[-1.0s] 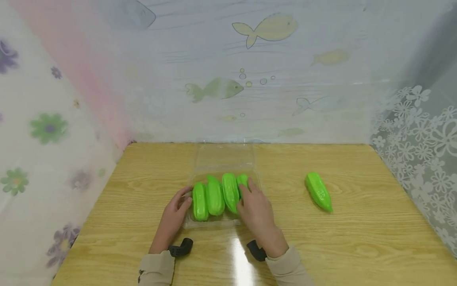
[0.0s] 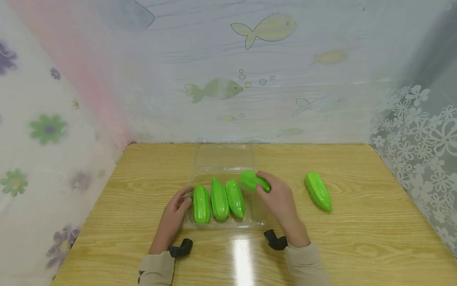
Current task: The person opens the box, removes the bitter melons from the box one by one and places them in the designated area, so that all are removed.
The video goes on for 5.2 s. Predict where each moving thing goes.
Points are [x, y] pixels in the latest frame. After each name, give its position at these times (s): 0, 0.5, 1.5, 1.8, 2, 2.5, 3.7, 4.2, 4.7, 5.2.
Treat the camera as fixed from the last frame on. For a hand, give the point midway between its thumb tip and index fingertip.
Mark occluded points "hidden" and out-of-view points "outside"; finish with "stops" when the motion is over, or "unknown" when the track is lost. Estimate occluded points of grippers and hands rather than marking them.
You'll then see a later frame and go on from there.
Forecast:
green bitter melon: [255, 182] [265, 179] [266, 177] [270, 177] [276, 177] [298, 173] [331, 175] [338, 179] [335, 183] [331, 185]
right hand: [255, 179] [264, 176] [265, 179] [269, 178] [275, 177] [299, 172] [335, 172] [341, 177] [337, 179] [333, 181]

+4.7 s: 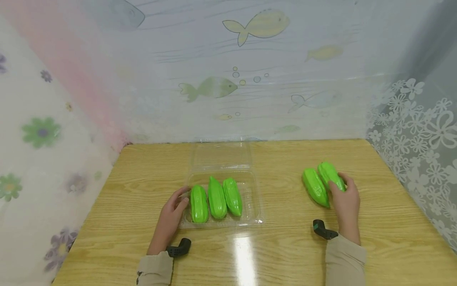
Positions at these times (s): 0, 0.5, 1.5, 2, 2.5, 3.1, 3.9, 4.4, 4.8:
right hand: [334, 175] [330, 177] [327, 178] [328, 178] [337, 173] [332, 166] [298, 165] [282, 167] [266, 170]

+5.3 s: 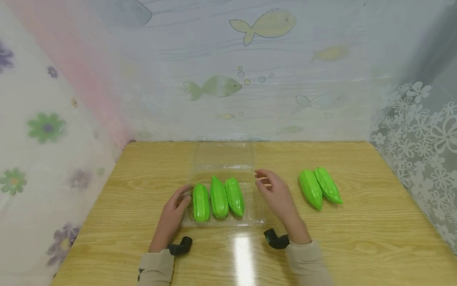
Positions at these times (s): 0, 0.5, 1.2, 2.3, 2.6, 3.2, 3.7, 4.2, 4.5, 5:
green bitter melon: [235, 197] [235, 197] [235, 197] [232, 197] [233, 197] [231, 194] [231, 193] [231, 190] stops
right hand: [253, 176] [244, 180] [232, 189] [228, 195] [228, 195] [228, 194] [228, 193] [231, 188] stops

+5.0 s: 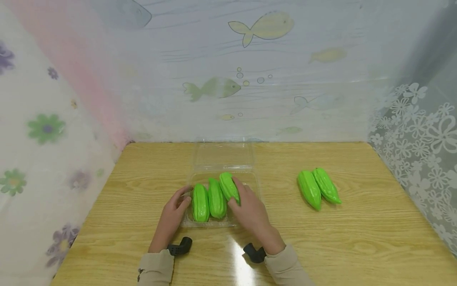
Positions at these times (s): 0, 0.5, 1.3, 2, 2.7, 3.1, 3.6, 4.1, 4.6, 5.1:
green bitter melon: [230, 189] [230, 187] [237, 183] [247, 179] [249, 178] [256, 176] [265, 173] [272, 172] [281, 170] [295, 169]
right hand: [230, 187] [230, 185] [237, 179] [247, 175] [249, 175] [255, 173] [265, 170] [272, 168] [281, 167] [296, 165]

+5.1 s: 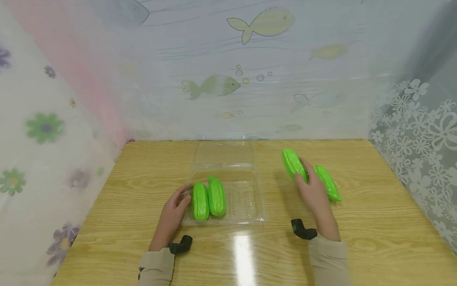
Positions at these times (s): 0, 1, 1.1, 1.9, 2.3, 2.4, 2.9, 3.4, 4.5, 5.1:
green bitter melon: [295, 167] [335, 169] [339, 170] [349, 179] [347, 180] [345, 181] [341, 181] stops
right hand: [296, 163] [337, 168] [341, 169] [353, 178] [349, 180] [349, 180] [345, 180] [344, 180] [358, 177] [342, 172]

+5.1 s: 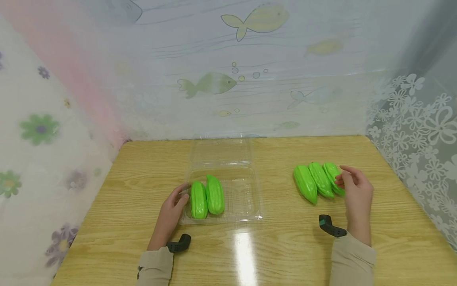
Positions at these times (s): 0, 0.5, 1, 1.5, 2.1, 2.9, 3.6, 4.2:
right hand: [339, 168] [319, 165] [293, 163] [269, 168] [251, 175] [232, 184] [223, 187] [215, 195]

